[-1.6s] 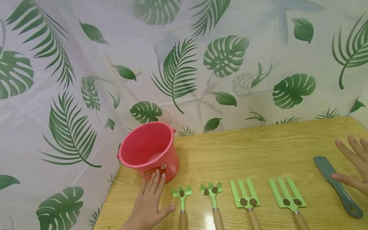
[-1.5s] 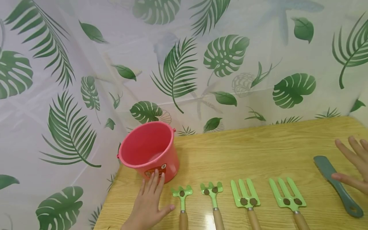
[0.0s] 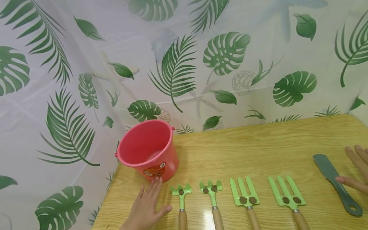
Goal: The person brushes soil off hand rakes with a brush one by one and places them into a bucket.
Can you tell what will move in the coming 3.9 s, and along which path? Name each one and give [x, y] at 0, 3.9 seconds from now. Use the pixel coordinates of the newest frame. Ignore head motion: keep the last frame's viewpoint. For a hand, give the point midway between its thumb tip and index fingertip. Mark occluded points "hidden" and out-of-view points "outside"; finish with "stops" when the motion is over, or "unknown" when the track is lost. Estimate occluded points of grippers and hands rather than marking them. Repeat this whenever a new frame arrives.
left hand: [173, 185] [190, 206]

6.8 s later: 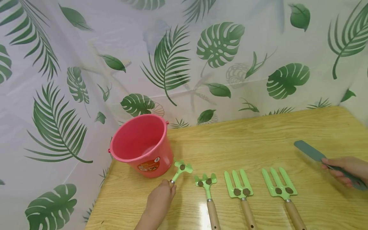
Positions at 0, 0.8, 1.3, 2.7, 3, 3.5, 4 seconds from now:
small green hand rake with wooden handle: [174, 179] [187, 171] [200, 166] [215, 159] [217, 159] stops
gray-blue brush: hidden [304, 151] [288, 149] [238, 154] [239, 156] [241, 158] [243, 161]
left hand: [179, 183] [191, 175] [202, 172] [215, 165] stops

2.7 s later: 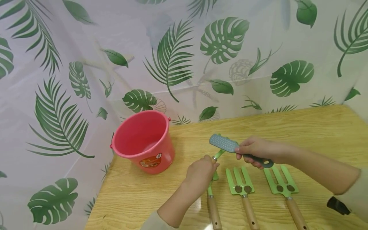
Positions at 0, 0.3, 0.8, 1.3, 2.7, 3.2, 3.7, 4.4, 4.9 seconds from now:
small green hand rake with wooden handle: [217, 157] [219, 157] [219, 156] [220, 157] [209, 147] [207, 148] [210, 149] [217, 151] [218, 151]
gray-blue brush: [240, 151] [241, 154] [243, 156] [245, 158] [258, 164] [256, 163] [246, 159] [241, 150] [241, 151]
left hand: [217, 162] [218, 162] [218, 162] [218, 162] [209, 154] [208, 155] [210, 155] [216, 158] [218, 158]
right hand: [239, 152] [238, 154] [240, 156] [242, 157] [255, 162] [253, 162] [244, 158] [239, 151] [238, 150]

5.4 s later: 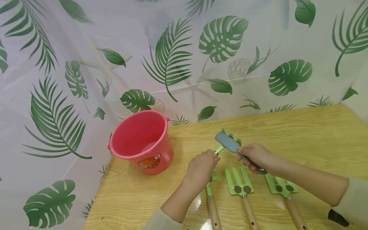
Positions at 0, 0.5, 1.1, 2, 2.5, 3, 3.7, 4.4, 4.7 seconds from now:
small green hand rake with wooden handle: [218, 151] [219, 151] [218, 150] [207, 146] [205, 147] [199, 144] [187, 136] [168, 131] [157, 128]
gray-blue brush: [241, 153] [244, 155] [248, 158] [258, 164] [259, 162] [264, 159] [274, 158] [279, 158] [280, 158]
left hand: [217, 157] [217, 157] [216, 156] [208, 151] [207, 152] [201, 150] [191, 144] [174, 140] [165, 137]
right hand: [239, 151] [242, 153] [246, 156] [255, 162] [256, 161] [261, 157] [270, 157] [274, 156] [276, 157]

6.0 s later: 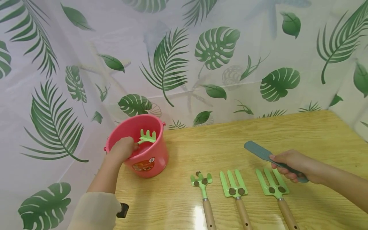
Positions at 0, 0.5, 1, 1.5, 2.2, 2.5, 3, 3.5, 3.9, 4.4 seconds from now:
small green hand rake with wooden handle: [140, 142] hidden hidden hidden hidden [124, 156] stops
left hand: [147, 147] [147, 151] [145, 148] [146, 140] [162, 142] [167, 153] [176, 167] [188, 176] [198, 186] [210, 197]

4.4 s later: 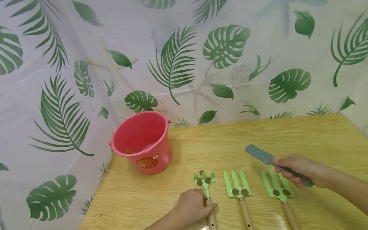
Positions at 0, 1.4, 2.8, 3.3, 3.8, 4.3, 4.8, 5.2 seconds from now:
small green hand rake with wooden handle: [208, 197] [199, 193] [208, 171] [214, 168] [219, 164] [220, 163] [216, 161] [213, 159]
gray-blue brush: [277, 165] [281, 166] [265, 159] [253, 159] [245, 161] [244, 164] stops
left hand: [213, 197] [200, 192] [208, 172] [214, 169] [218, 166] [218, 165] [215, 163] [212, 160]
right hand: [275, 163] [278, 164] [262, 158] [251, 158] [243, 160] [241, 162] stops

